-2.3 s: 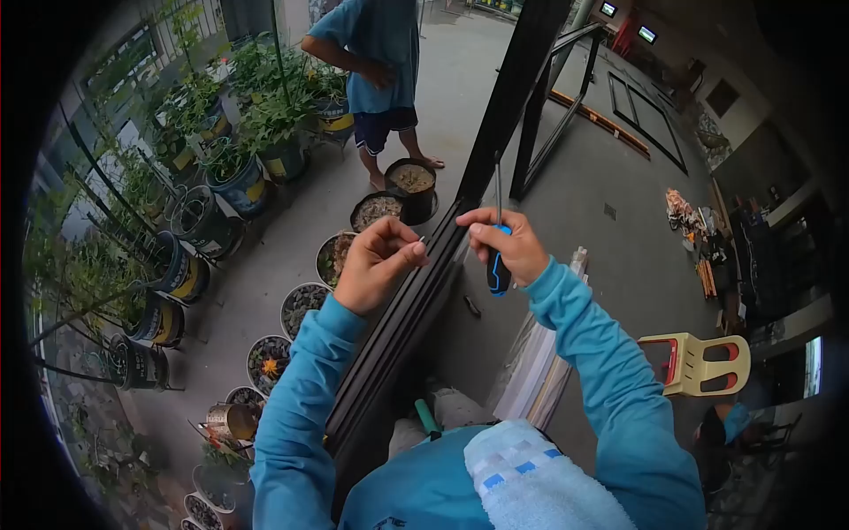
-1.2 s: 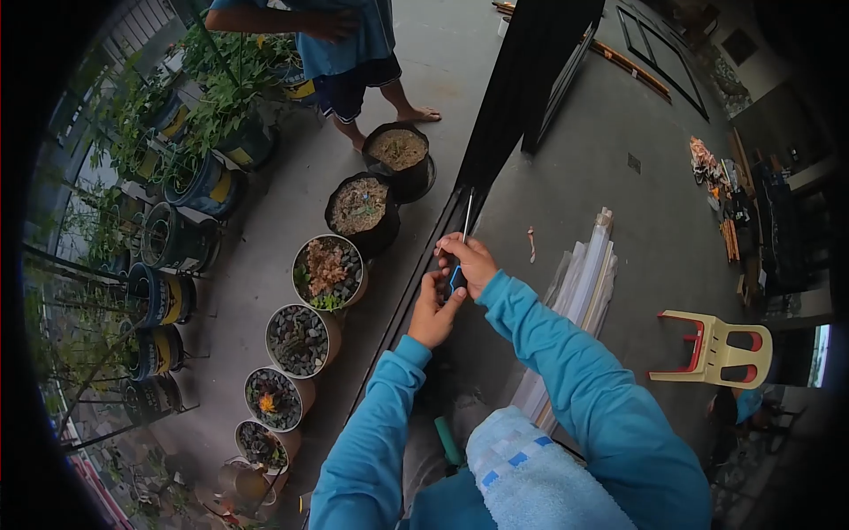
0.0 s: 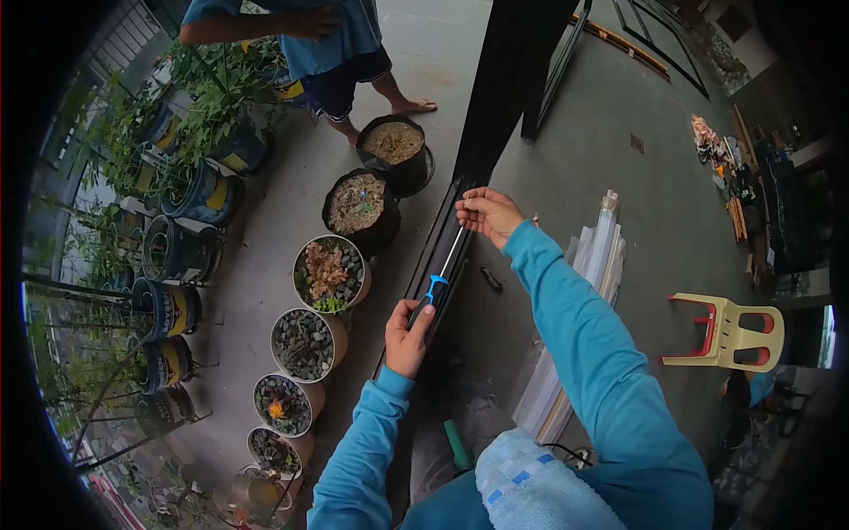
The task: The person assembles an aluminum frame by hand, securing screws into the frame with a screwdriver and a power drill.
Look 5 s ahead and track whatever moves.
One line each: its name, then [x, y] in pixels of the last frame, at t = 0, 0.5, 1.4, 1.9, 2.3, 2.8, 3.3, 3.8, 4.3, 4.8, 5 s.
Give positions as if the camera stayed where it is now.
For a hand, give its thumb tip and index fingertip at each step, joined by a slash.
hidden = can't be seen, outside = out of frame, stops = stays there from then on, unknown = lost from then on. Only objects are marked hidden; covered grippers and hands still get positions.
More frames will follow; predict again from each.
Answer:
blue and black screwdriver: [438, 281] [439, 244] [452, 204] [453, 203] [455, 202] [451, 202] stops
small metal screw: [468, 212] [460, 193] [472, 158] stops
left hand: [430, 306]/[426, 312] [434, 265]/[431, 276] [446, 217]/[445, 229] [446, 217]/[444, 229] [447, 216]/[446, 228] [444, 216]/[441, 226] [448, 210]/[442, 223] [448, 215]/[444, 218] [428, 208]/[451, 208] [429, 208]/[440, 203] [430, 207]/[440, 204]
right hand: [469, 200]/[468, 198] [465, 189]/[462, 184] [474, 161]/[466, 161] [474, 161]/[467, 160] [474, 158]/[467, 156] [473, 157]/[467, 157] [473, 158]/[468, 155] [473, 157]/[464, 157] [472, 156]/[463, 158] [476, 170]/[472, 171] [488, 177]/[502, 172]

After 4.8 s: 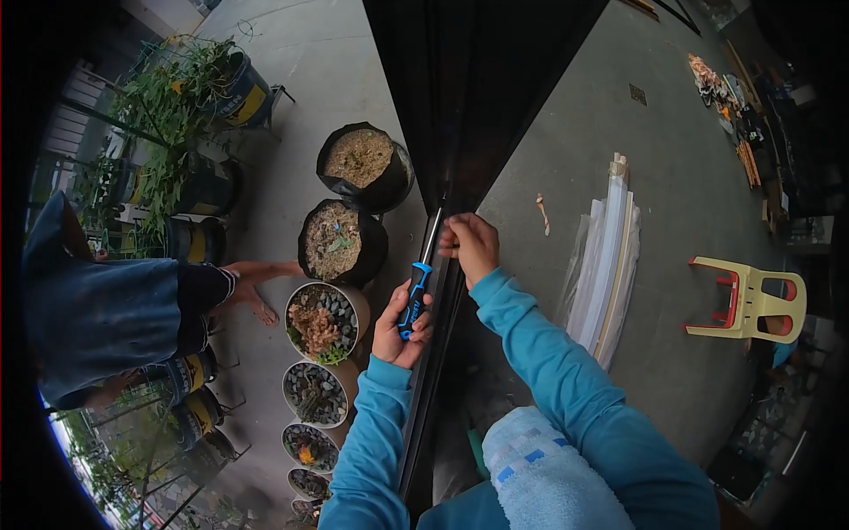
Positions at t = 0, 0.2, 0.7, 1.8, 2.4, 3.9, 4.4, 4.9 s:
left hand: [399, 294]/[412, 280] [399, 292]/[413, 279] [403, 295]/[415, 281] [408, 307]/[430, 307] [407, 306]/[425, 307] [411, 306]/[429, 306] [411, 300]/[434, 296] [402, 293]/[433, 282]
right hand: [452, 219]/[449, 218] [471, 219]/[490, 207] [471, 211]/[482, 204] [438, 217]/[433, 219] [441, 219]/[432, 203] [441, 215]/[433, 204] [441, 212]/[432, 203] [445, 204]/[434, 211]

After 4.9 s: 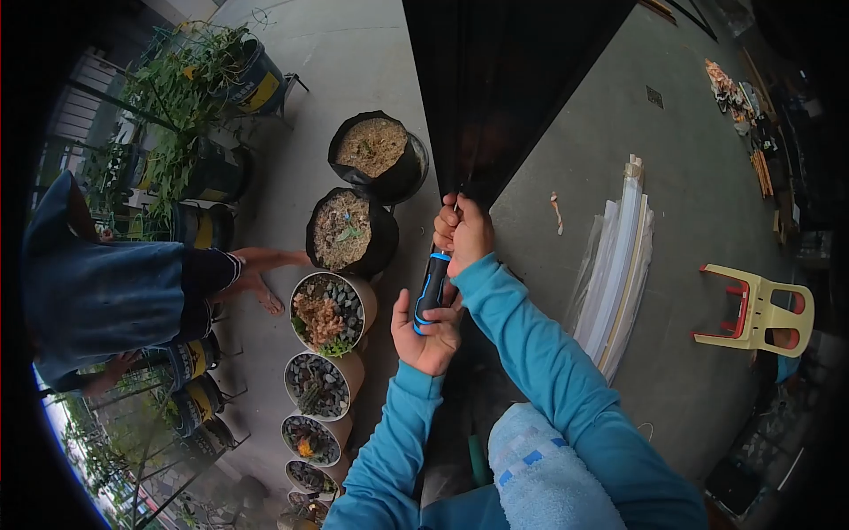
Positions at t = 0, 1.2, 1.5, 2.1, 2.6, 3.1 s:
left hand: [411, 285]/[445, 275] [405, 285]/[429, 281] [410, 285]/[422, 277] [415, 281]/[435, 287] [411, 278]/[432, 289] [408, 285]/[425, 274]
right hand: [461, 193]/[450, 200] [455, 197]/[442, 199] [465, 252]/[480, 237] [463, 272]/[482, 251] [460, 270]/[474, 258] [559, 195]/[576, 143]

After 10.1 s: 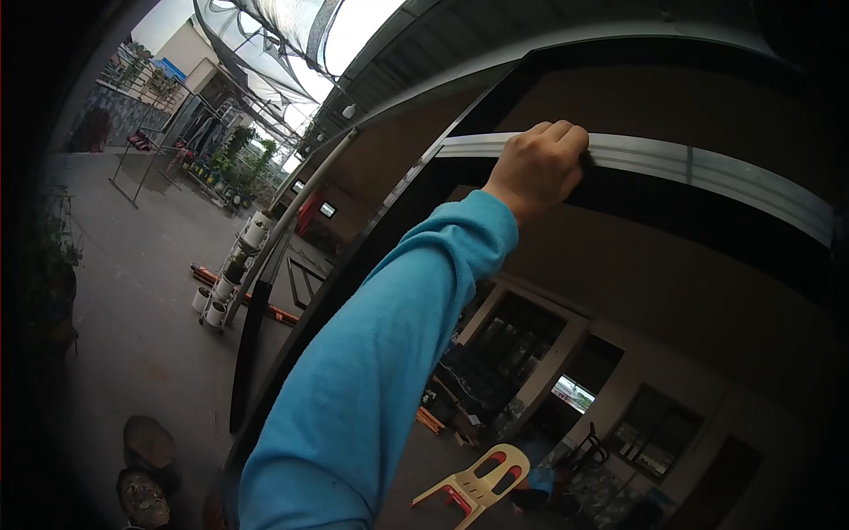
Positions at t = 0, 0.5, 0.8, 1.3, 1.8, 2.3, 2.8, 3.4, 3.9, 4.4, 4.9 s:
blue and black screwdriver: hidden hidden hidden [628, 399] [608, 217] [605, 203] [624, 244] [819, 339] [798, 433] hidden hidden

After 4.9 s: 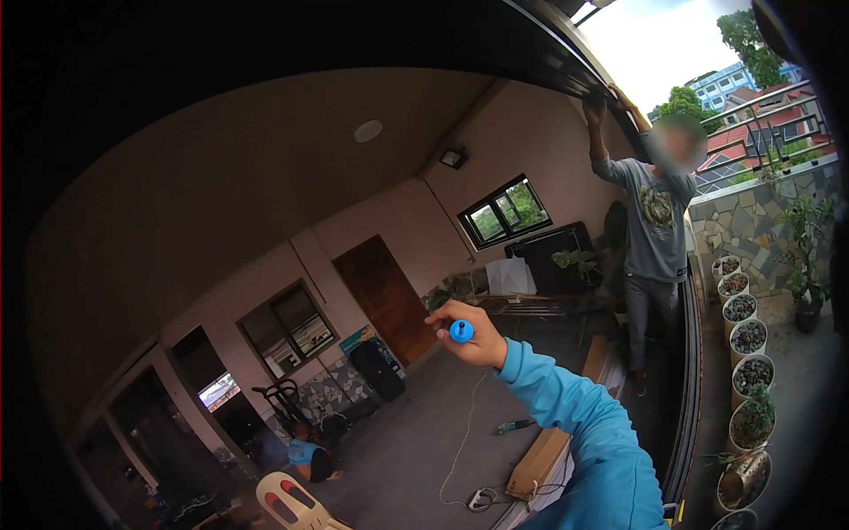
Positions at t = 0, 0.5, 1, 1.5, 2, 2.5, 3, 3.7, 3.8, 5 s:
blue and black screwdriver: [460, 331] [453, 394] [450, 425] [407, 528] outside outside outside hidden hidden hidden

